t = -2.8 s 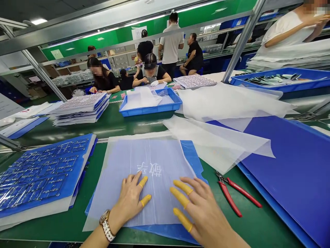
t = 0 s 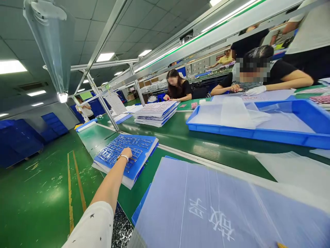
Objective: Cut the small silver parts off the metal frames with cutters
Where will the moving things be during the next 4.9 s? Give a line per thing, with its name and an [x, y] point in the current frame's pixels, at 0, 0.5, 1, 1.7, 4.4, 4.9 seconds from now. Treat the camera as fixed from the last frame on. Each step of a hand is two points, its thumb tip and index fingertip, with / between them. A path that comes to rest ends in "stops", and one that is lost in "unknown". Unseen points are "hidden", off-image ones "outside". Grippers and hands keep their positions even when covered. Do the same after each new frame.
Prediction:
left hand: [133, 154]/[131, 152] [133, 156]/[130, 153] [144, 149]/[146, 148] [173, 173]/[179, 173] [169, 205]/[174, 181] [179, 196]/[187, 176]

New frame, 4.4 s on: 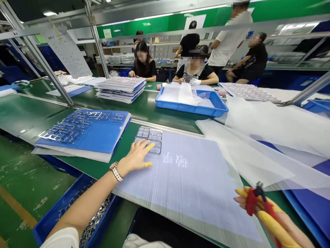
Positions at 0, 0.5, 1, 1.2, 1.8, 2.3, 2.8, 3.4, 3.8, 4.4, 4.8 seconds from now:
red-handled cutters: [258, 200] [218, 162] [221, 157] [218, 157] [169, 143] [167, 142] [181, 141] [213, 157] [204, 156] [201, 155] [199, 155]
silver metal frame: [154, 147] [155, 147] [159, 147] [158, 147] [158, 146] [157, 148] [172, 137] [189, 151] [193, 152] [190, 152] [190, 151]
left hand: [150, 163]/[154, 144] [155, 155]/[161, 139] [156, 154]/[165, 140] [156, 155]/[164, 143] [150, 148]/[154, 141] [149, 146]/[149, 138] [178, 142]/[166, 126] [180, 135]/[194, 141] [186, 139]/[197, 143] [184, 139]/[194, 142] [183, 139]/[193, 141]
right hand: [256, 209]/[246, 183] [217, 168]/[211, 160] [219, 163]/[212, 155] [217, 163]/[209, 156] [168, 146]/[168, 142] [165, 148]/[164, 144] [176, 144]/[176, 133] [209, 162]/[208, 152] [202, 159]/[201, 152] [197, 158]/[197, 150] [197, 157]/[197, 153]

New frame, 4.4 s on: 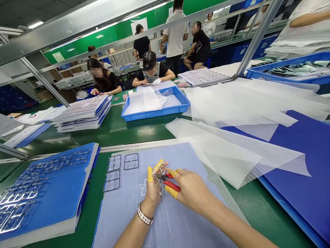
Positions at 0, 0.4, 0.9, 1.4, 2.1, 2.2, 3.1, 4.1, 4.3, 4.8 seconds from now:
red-handled cutters: [169, 181] [168, 181] [167, 181] [171, 173] [171, 173] [170, 173] [175, 178] [171, 177] [170, 177] [167, 182]
silver metal frame: [160, 178] [159, 178] [159, 177] [160, 177] [159, 177] [159, 177] [156, 174] [156, 174] [156, 174] [154, 170]
left hand: [150, 165]/[163, 162] [149, 166]/[161, 161] [149, 166]/[161, 162] [147, 163]/[163, 161] [148, 165]/[162, 161] [148, 165]/[162, 162] [142, 160]/[158, 157] [144, 164]/[158, 159] [143, 164]/[158, 159] [140, 159]/[155, 154]
right hand: [168, 185]/[167, 172] [167, 184]/[168, 175] [167, 185]/[170, 180] [170, 177]/[175, 171] [169, 176]/[174, 170] [169, 176]/[174, 171] [176, 183]/[179, 176] [173, 181]/[176, 174] [172, 180]/[175, 176] [167, 187]/[170, 178]

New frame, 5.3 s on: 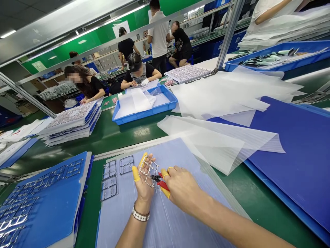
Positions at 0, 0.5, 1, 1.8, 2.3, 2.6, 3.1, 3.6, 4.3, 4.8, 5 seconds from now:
red-handled cutters: [161, 182] [170, 161] [153, 201] [163, 171] [164, 171] [164, 171] [164, 171] [160, 178] stops
silver metal frame: [148, 171] [166, 182] [154, 173] [152, 176] stops
left hand: [134, 164]/[148, 156] [179, 193]/[166, 165] [139, 160]/[150, 156] [138, 163]/[155, 159] stops
right hand: [165, 184]/[165, 177] [161, 165]/[164, 165] [159, 195]/[150, 195] [163, 175]/[166, 168] [165, 174]/[166, 166] [165, 174]/[166, 167] [166, 173]/[167, 167] [161, 181]/[163, 173] [162, 183]/[163, 176] [163, 180]/[162, 170] [163, 180]/[163, 175]

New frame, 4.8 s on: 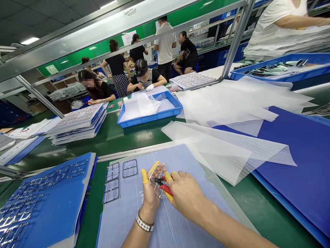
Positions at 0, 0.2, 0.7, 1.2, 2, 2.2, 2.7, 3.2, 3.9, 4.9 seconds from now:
red-handled cutters: [164, 185] [163, 186] [166, 185] [165, 185] [186, 186] [186, 186] [186, 187] [183, 187] [185, 188] [181, 187]
silver metal frame: [157, 180] [157, 181] [158, 180] [158, 180] [174, 177] [175, 178] [177, 182] [177, 183] [179, 185] [177, 183]
left hand: [143, 168]/[159, 164] [143, 167]/[159, 164] [143, 167]/[158, 161] [143, 167]/[157, 161] [174, 178]/[176, 178] [176, 179]/[177, 180] [174, 179]/[175, 181] [168, 180]/[169, 180] [167, 182]/[171, 179] [164, 181]/[168, 177]
right hand: [167, 186]/[166, 176] [167, 186]/[167, 181] [170, 186]/[168, 177] [170, 186]/[168, 180] [180, 188]/[174, 180] [180, 189]/[175, 184] [182, 190]/[175, 181] [182, 190]/[174, 177] [184, 189]/[177, 177] [181, 187]/[174, 174]

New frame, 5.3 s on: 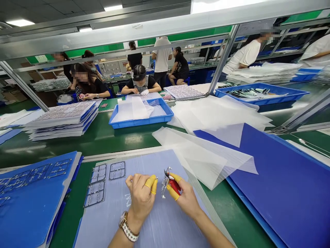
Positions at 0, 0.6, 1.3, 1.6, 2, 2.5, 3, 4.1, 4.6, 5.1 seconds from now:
silver metal frame: [166, 183] [165, 180] [164, 183] [164, 183] [164, 184] [165, 184] [165, 184] [148, 194] stops
small silver part: [156, 178] [150, 175] [147, 174] [146, 180] hidden hidden hidden hidden hidden hidden
left hand: [153, 179]/[156, 177] [149, 176]/[151, 177] [145, 178]/[148, 175] [143, 181]/[148, 178] [142, 185]/[146, 179] [142, 183]/[145, 183] [141, 182]/[142, 182] [130, 187]/[131, 185] [144, 208]/[145, 195] [146, 211]/[149, 207]

